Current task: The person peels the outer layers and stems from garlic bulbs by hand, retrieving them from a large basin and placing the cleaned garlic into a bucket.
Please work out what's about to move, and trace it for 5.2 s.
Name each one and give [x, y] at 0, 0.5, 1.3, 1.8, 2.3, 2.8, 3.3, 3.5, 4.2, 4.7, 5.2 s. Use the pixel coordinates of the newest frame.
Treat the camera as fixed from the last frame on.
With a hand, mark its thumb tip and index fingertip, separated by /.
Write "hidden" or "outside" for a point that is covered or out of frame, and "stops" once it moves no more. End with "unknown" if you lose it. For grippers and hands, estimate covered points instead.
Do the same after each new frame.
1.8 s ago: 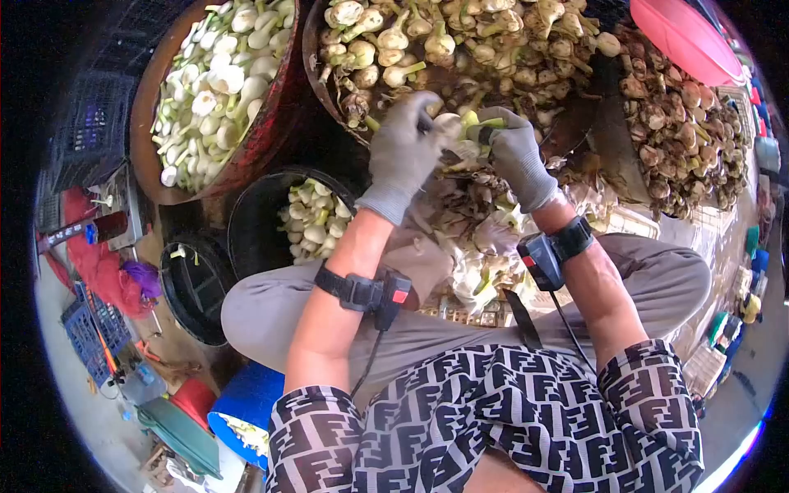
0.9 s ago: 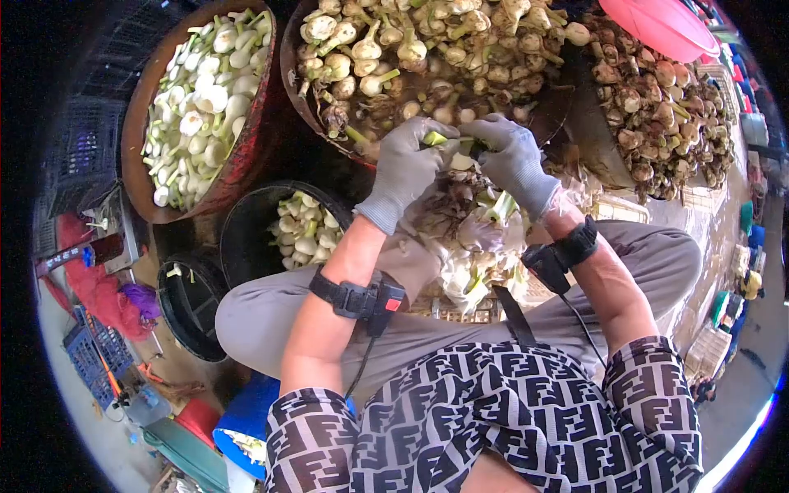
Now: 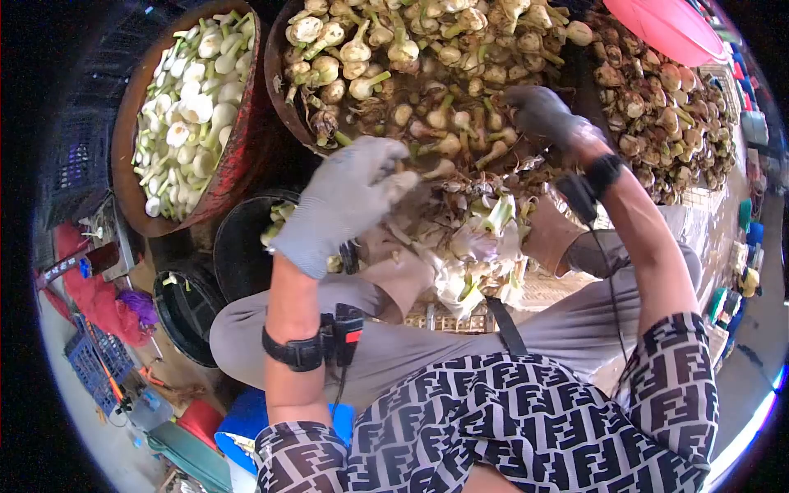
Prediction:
garlic bulb with green stem: hidden hidden [418, 162] [403, 155] [405, 164] [410, 182] hidden hidden hidden hidden hidden
left hand: [410, 180]/[398, 158] [402, 179]/[394, 150] [434, 186]/[406, 137] [371, 135]/[403, 146] [394, 146]/[385, 145] [387, 176]/[385, 147] [280, 105]/[307, 93] [293, 97]/[322, 87] [424, 177]/[409, 121] [427, 178]/[408, 139] [416, 167]/[406, 142]
right hand: [518, 117]/[505, 99] [494, 124]/[491, 119] [439, 146]/[435, 158] [439, 166]/[433, 155] [450, 181]/[435, 171] [576, 164]/[574, 158] [501, 114]/[498, 109] [475, 121]/[475, 117] [447, 128]/[438, 136] [439, 141]/[431, 135] [436, 152]/[431, 148]

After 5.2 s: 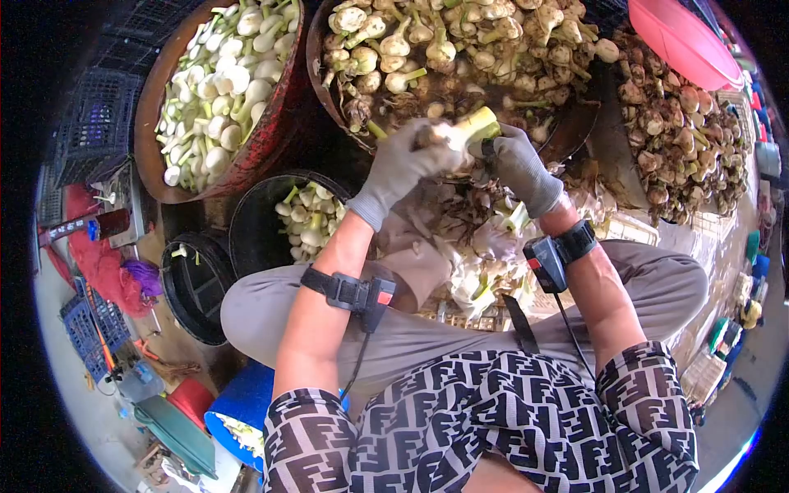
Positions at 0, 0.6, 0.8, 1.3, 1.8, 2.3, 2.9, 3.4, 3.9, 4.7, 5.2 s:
large garlic bulb with thick stem: [446, 139] [416, 127] [433, 129] [431, 139] [454, 153] [462, 148] [456, 142] [431, 122] [438, 129] [463, 153] [439, 122]
left hand: [454, 154]/[445, 132] [397, 110]/[434, 128] [412, 110]/[431, 114] [417, 124]/[416, 115] [446, 143]/[442, 132] [463, 164]/[446, 124] [458, 161]/[450, 131] [441, 123]/[438, 120] [421, 119]/[419, 115] [439, 136]/[449, 133] [398, 114]/[411, 103]
right hand: [473, 144]/[467, 140] [473, 153]/[463, 144] [481, 154]/[473, 145] [521, 122]/[508, 114] [477, 134]/[480, 115] [468, 152]/[473, 141] [487, 151]/[475, 139] [465, 137]/[458, 125] [476, 155]/[473, 141] [538, 148]/[532, 135] [610, 199]/[611, 183]

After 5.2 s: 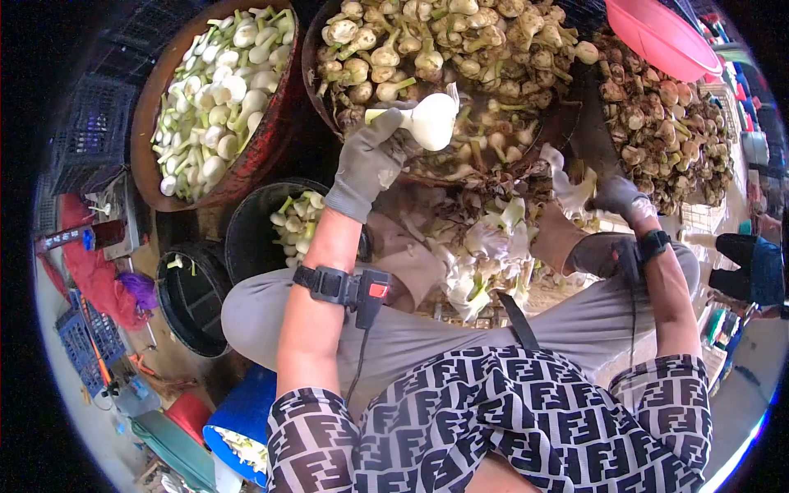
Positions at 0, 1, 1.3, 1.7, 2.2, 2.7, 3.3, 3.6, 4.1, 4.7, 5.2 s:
large garlic bulb with thick stem: [430, 122] [453, 149] [482, 126] [516, 171] [511, 201] [537, 215] [373, 120] hidden hidden hidden hidden
garlic bulb with green stem: hidden hidden hidden hidden hidden hidden hidden hidden hidden [406, 126] [425, 134]
small peeling knife: hidden [494, 133] [506, 128] [503, 146] [497, 172] [489, 205] [462, 207] hidden hidden hidden hidden
left hand: [393, 116]/[404, 106] [423, 154]/[422, 130] [464, 150]/[463, 137] [536, 160]/[521, 140] [495, 133]/[503, 136] [449, 148]/[454, 153] [393, 148]/[368, 101] [382, 82]/[349, 53] [353, 74]/[344, 64] [420, 156]/[396, 105] [424, 157]/[417, 104]
right hand: [596, 192]/[596, 178] [504, 142]/[498, 131] [504, 123]/[483, 123] [529, 146]/[506, 153] [529, 158]/[507, 162] [547, 180]/[516, 182] [479, 205]/[464, 204] [482, 158]/[475, 151] [363, 143]/[364, 133] [426, 104]/[415, 101] [438, 131]/[434, 135]

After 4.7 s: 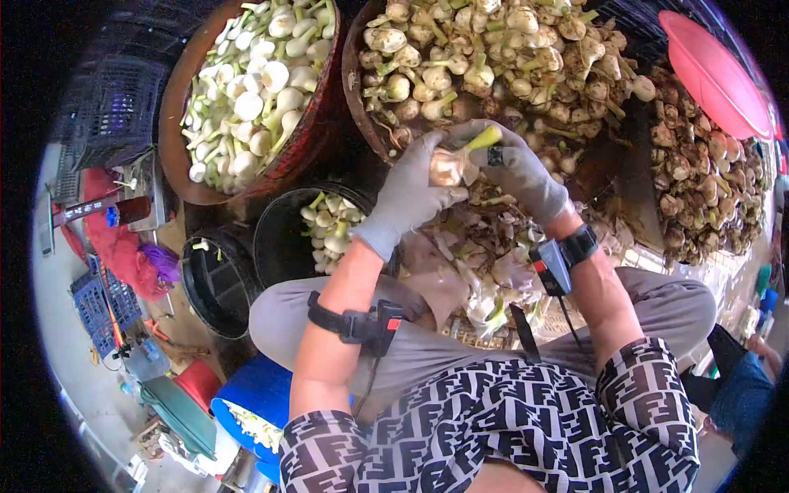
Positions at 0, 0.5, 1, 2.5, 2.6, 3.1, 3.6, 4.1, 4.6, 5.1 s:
garlic bulb with green stem: [451, 165] [470, 176] [460, 180] [389, 142] [409, 154] [427, 163] [419, 203] [414, 251] [446, 289] [394, 294]
left hand: [461, 198]/[442, 138] [465, 199]/[465, 144] [450, 174]/[460, 163] [360, 132]/[380, 125] [379, 134]/[401, 133] [440, 179]/[429, 172] [417, 237]/[415, 227] [421, 310]/[413, 299] [446, 304]/[430, 298] [344, 286]/[365, 285]
right hand: [475, 148]/[463, 140] [483, 175]/[478, 178] [486, 187]/[475, 178] [558, 239]/[553, 225] [544, 249]/[541, 230] [478, 192]/[463, 166] [447, 213]/[443, 197] [457, 244]/[436, 223] [453, 279]/[444, 267] [468, 274]/[450, 259]

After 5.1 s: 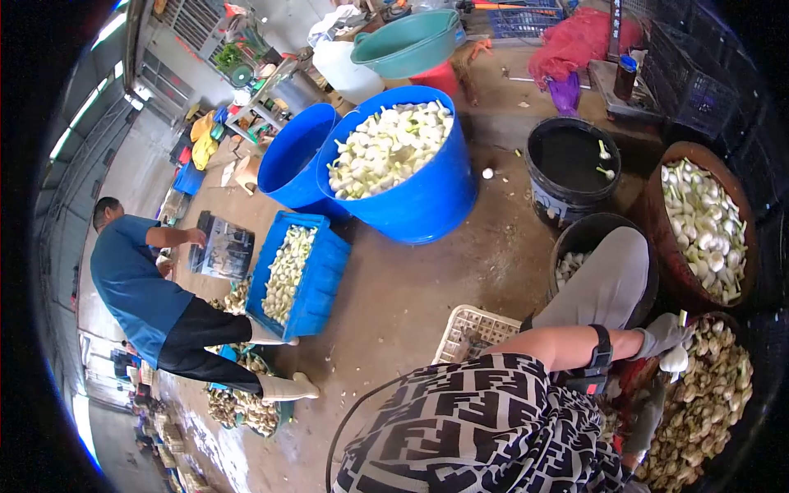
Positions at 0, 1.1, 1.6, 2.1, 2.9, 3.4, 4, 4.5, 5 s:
garlic bulb with green stem: [674, 357] [669, 349] [665, 353] [692, 353] hidden hidden hidden hidden hidden
small peeling knife: hidden [685, 370] [678, 394] [677, 380] [672, 386] hidden hidden hidden hidden
left hand: [687, 332]/[681, 342] [673, 327]/[677, 344] [671, 327]/[673, 341] [707, 329]/[696, 342] [648, 335]/[651, 324] [645, 323]/[650, 316] [603, 282]/[613, 267] [606, 273]/[606, 273] [660, 286]/[658, 279]
right hand: [644, 395]/[650, 384] [676, 387]/[679, 381] [688, 382]/[688, 378] [668, 385]/[676, 385] [668, 392]/[668, 393] [655, 361]/[653, 359] [651, 397]/[652, 398] [647, 394]/[648, 390] [651, 399]/[654, 398]

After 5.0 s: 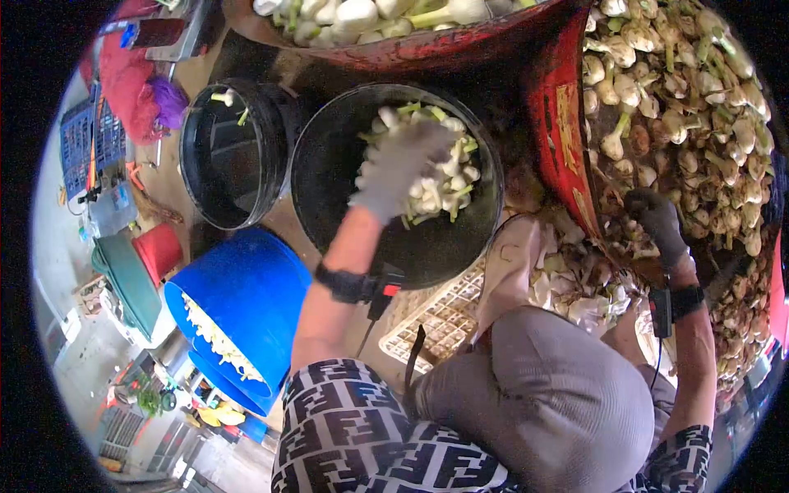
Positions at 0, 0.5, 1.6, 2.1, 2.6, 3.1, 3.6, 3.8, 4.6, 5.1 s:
garlic bulb with green stem: hidden hidden [658, 245] [650, 237] [642, 219] [648, 222] [654, 280] [630, 139] hidden hidden
left hand: [448, 133]/[433, 116] [463, 148]/[451, 128] [646, 272]/[671, 214] [639, 261]/[660, 213] [667, 199]/[663, 204] [654, 206]/[629, 176] [648, 265]/[651, 252] [587, 120]/[596, 98] [643, 178]/[636, 152] [644, 264]/[666, 220]
right hand: [630, 207]/[632, 194] [597, 180]/[595, 169] [677, 247]/[669, 237] [671, 238]/[660, 238] [646, 239]/[649, 218] [660, 272]/[660, 251] [663, 308]/[676, 294] [612, 342]/[614, 329] [625, 158]/[621, 158] [671, 238]/[659, 233]

